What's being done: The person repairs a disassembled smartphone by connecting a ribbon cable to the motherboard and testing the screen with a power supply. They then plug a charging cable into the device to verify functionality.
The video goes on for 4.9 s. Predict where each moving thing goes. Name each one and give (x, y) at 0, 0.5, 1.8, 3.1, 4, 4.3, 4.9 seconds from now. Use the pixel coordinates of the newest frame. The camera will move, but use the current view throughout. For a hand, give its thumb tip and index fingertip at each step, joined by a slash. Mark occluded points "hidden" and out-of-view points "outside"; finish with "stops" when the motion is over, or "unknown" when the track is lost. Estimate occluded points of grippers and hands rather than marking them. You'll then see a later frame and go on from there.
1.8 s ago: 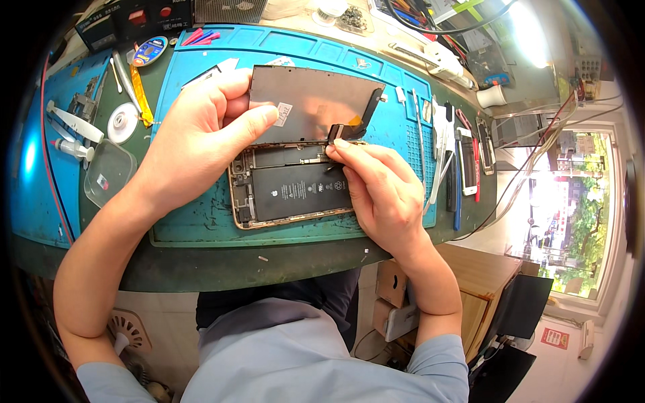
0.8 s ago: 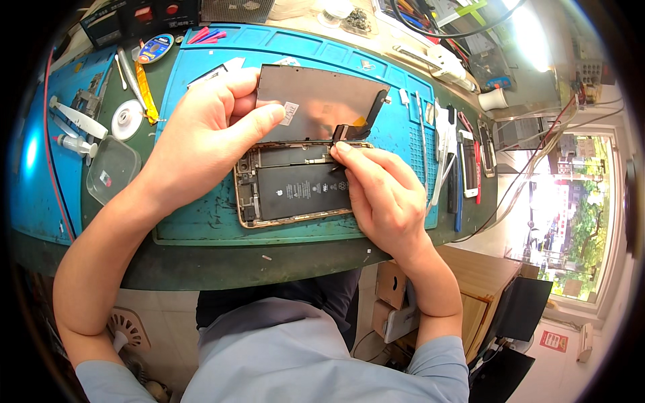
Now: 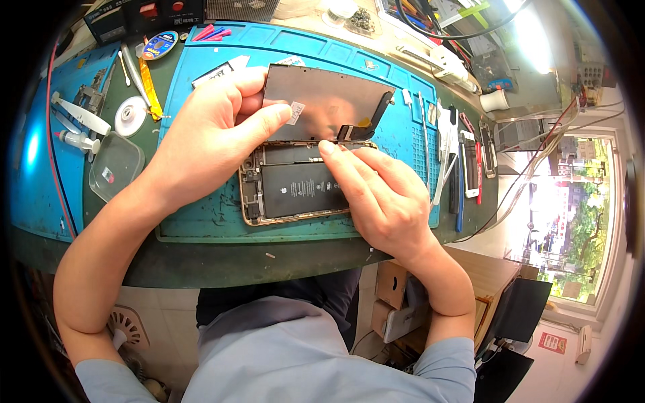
left hand: (286, 117)/(297, 93) (288, 110)/(293, 109) (289, 109)/(299, 99) stops
right hand: (349, 179)/(330, 143) (358, 169)/(351, 141) (357, 167)/(347, 142) (352, 175)/(335, 138) (351, 177)/(334, 142) (352, 178)/(334, 145) (345, 178)/(345, 155)

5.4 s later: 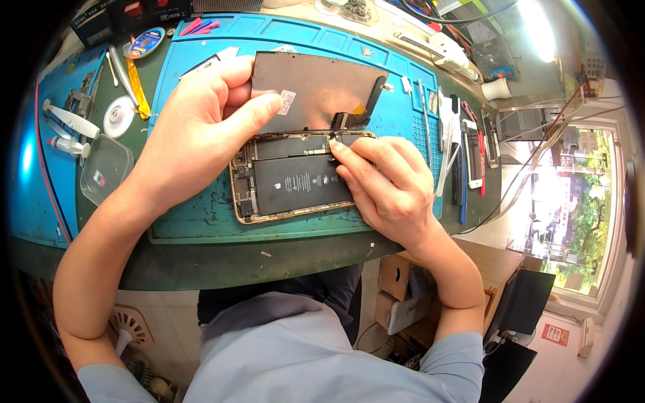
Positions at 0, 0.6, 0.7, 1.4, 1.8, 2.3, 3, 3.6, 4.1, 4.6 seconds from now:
phone screen assembly with ribbon cables: (317, 93) (317, 93) (318, 92) (317, 93) (315, 94) (310, 92) (309, 94) (311, 93) (304, 91) (306, 106)
left hand: (281, 100)/(292, 85) (280, 100)/(292, 85) (280, 100)/(291, 84) (277, 102)/(288, 86) (276, 101)/(289, 83) (264, 101)/(273, 80) (260, 105)/(276, 82) (265, 100)/(277, 80) (259, 84)/(263, 55) (256, 97)/(264, 76)
right hand: (343, 169)/(341, 148) (344, 169)/(339, 147) (345, 168)/(339, 146) (345, 169)/(342, 146) (359, 161)/(358, 140) (466, 142)/(467, 137) (370, 164)/(339, 147) (378, 154)/(345, 138) (346, 141)/(364, 120) (342, 143)/(364, 127)

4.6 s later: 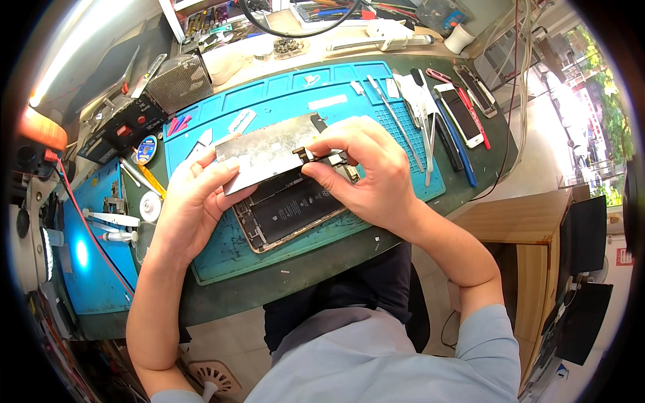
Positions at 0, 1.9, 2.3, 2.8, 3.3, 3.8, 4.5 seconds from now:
phone screen assembly with ribbon cables: (272, 152) (266, 142) (266, 142) (263, 141) (270, 140) stops
left hand: (234, 162)/(240, 140) (217, 153)/(227, 139) (218, 155)/(226, 140) (225, 157)/(229, 135) (245, 161)/(235, 114) stops
right hand: (310, 168)/(316, 149) (303, 150)/(303, 135) (304, 150)/(302, 136) (309, 151)/(311, 144) (328, 171)/(314, 163) (340, 175)/(316, 165) (341, 177)/(315, 166)

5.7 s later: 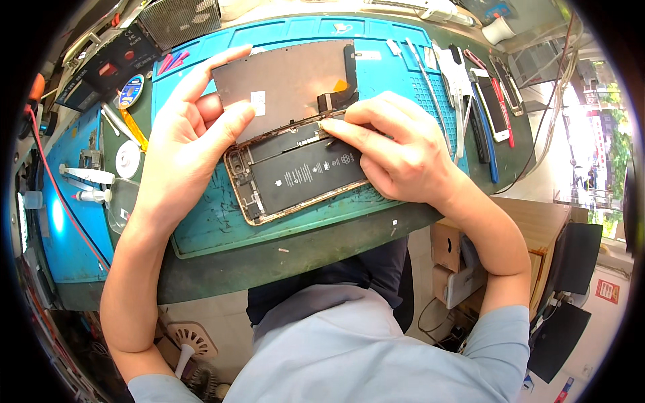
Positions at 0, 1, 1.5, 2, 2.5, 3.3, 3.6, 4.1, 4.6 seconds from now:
phone screen assembly with ribbon cables: (287, 87) (287, 85) (298, 88) (299, 73) (297, 89) stops
left hand: (254, 109)/(251, 55) (254, 108)/(250, 53) (257, 111)/(257, 49) (247, 110)/(256, 82) (252, 117)/(263, 88) (251, 110)/(259, 76) unknown
right hand: (365, 149)/(339, 123) (338, 122)/(327, 97) (342, 129)/(319, 110) (345, 108)/(339, 84) (341, 124)/(331, 109) (353, 145)/(318, 113) (359, 145)/(325, 121) (355, 148)/(329, 126) (357, 153)/(327, 130)

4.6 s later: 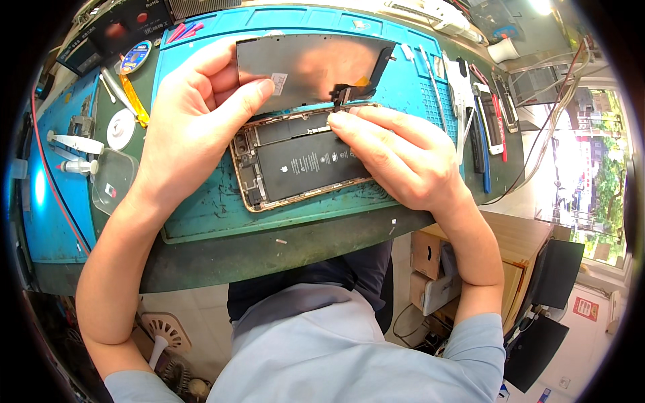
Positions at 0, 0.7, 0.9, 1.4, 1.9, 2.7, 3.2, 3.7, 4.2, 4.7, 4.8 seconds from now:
phone screen assembly with ribbon cables: (313, 71) (312, 70) (312, 71) (314, 70) (311, 70) (309, 71) (307, 69) (306, 67) (287, 63) (280, 57) (282, 56)
left hand: (266, 88)/(275, 58) (273, 88)/(280, 53) (271, 89)/(280, 53) (274, 88)/(283, 51) (274, 88)/(283, 52) (264, 87)/(273, 58) (261, 88)/(271, 57) (258, 89)/(267, 54) (235, 99)/(249, 56) (233, 80)/(237, 38) (237, 78)/(241, 33)
right hand: (363, 148)/(339, 121) (357, 158)/(313, 144) (355, 157)/(325, 132) (366, 142)/(343, 121) (365, 142)/(330, 114) (362, 130)/(338, 97) (354, 144)/(347, 122) (354, 144)/(346, 125) (374, 150)/(388, 130) (393, 152)/(406, 129) (385, 151)/(399, 123)

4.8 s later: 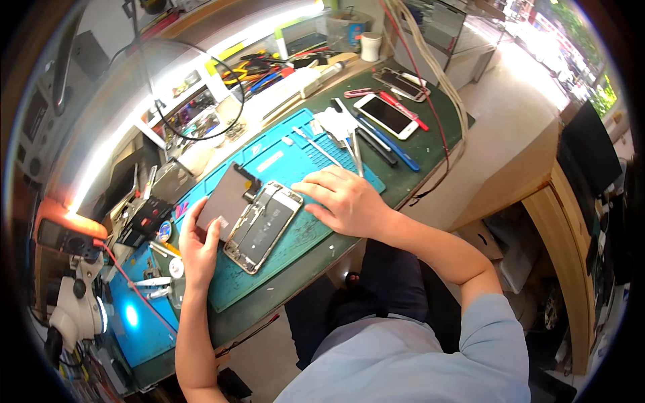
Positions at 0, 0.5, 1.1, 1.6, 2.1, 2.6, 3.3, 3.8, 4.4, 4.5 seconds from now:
power supply lead with red clip: (413, 201) (413, 201) (430, 196) (406, 237) (398, 250) (404, 243) (397, 266) (359, 274) (316, 245) (308, 246)
red multimeter probe: (267, 322) (267, 322) (267, 322) (267, 322) (267, 322) (267, 322) (285, 362) (285, 381) (273, 281) (277, 281)
left hand: (217, 221)/(205, 198) (216, 221)/(204, 200) (207, 255)/(212, 242) (285, 347)/(277, 341) (268, 325)/(268, 323) (282, 332)/(268, 329) (297, 362)/(298, 361) (293, 378)/(291, 376) (292, 269)/(283, 262) (295, 266)/(287, 263)
right hand: (310, 209)/(299, 191) (305, 220)/(293, 196) (422, 210)/(418, 206) (409, 225)/(401, 226) (397, 231)/(385, 240) (403, 227)/(399, 232) (396, 256)/(390, 258) (370, 272)/(355, 265) (322, 248)/(316, 238) (314, 248)/(311, 241)

